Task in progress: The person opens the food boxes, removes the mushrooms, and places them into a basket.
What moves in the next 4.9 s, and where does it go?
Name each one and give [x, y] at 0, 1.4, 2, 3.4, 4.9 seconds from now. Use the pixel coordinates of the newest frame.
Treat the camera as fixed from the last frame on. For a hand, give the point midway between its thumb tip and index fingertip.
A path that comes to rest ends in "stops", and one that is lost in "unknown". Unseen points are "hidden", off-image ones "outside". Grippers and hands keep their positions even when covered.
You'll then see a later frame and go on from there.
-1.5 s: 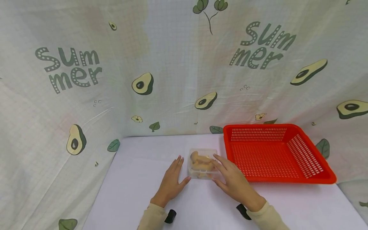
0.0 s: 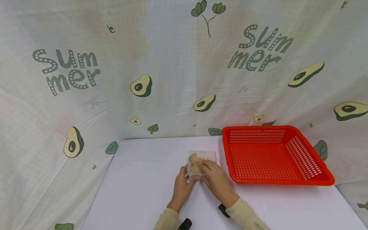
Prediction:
clear plastic food box lid: [202, 162] [201, 162] [202, 160] [199, 147] [197, 144]
left hand: [195, 173] [195, 174] [195, 175] [189, 169] [188, 169]
right hand: [200, 174] [200, 175] [198, 175] [208, 148] [201, 153]

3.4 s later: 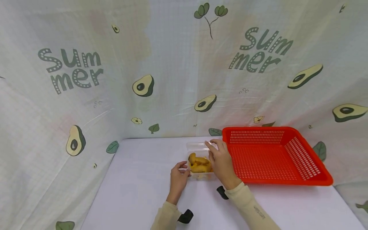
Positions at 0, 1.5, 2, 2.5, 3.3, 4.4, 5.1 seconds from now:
tan thick-stemmed mushroom: [198, 160] [198, 160] [198, 160] [195, 159] [196, 157] [236, 152] [248, 162]
right hand: [209, 148] [201, 153] [199, 171] [201, 163] [203, 160] [246, 157] [259, 158]

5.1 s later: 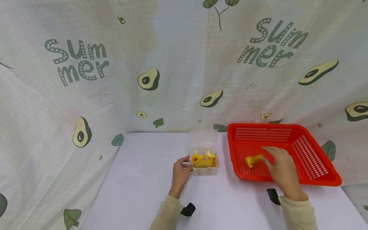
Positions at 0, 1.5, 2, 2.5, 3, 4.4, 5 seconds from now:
tan thick-stemmed mushroom: [254, 160] [254, 143] stops
tan thick-stemmed mushroom: [204, 164] [204, 164] [202, 164] [202, 163] [201, 157] [253, 168] [253, 168]
right hand: [266, 156] [209, 165] [209, 167] [208, 168] [208, 165] [253, 157] [209, 165]

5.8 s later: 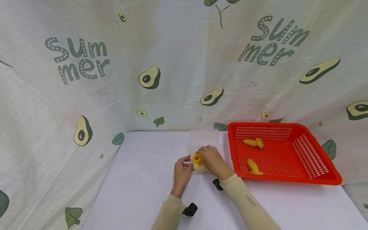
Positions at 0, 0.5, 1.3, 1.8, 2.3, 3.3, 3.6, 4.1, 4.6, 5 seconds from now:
small yellow mushroom: [198, 158] [198, 158] [204, 151] [221, 151] [249, 149] [261, 151] stops
right hand: [199, 160] [198, 160] [204, 155] [223, 156] [253, 155] [236, 160] [221, 160] [212, 161] stops

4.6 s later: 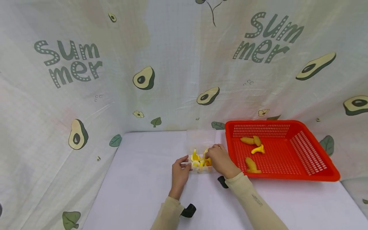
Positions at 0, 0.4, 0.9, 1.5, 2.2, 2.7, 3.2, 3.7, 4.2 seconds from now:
yellow mushroom with white cap: [206, 153] [206, 152] [206, 154] [207, 154] [209, 152] [231, 150] [248, 150] [252, 155] [244, 165]
right hand: [209, 162] [208, 163] [209, 158] [211, 158] [214, 154] [239, 152] [257, 152] [261, 152] [246, 154]

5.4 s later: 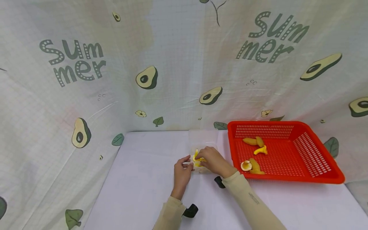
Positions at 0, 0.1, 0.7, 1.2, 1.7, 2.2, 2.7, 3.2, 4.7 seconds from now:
yellow mushroom with white cap: [198, 164] [198, 164] [198, 164] [197, 163] [198, 161] [199, 155] [207, 149] [222, 148] [249, 157]
right hand: [200, 164] [199, 165] [197, 167] [197, 168] [197, 166] [200, 157] [211, 148] [225, 144] [202, 157]

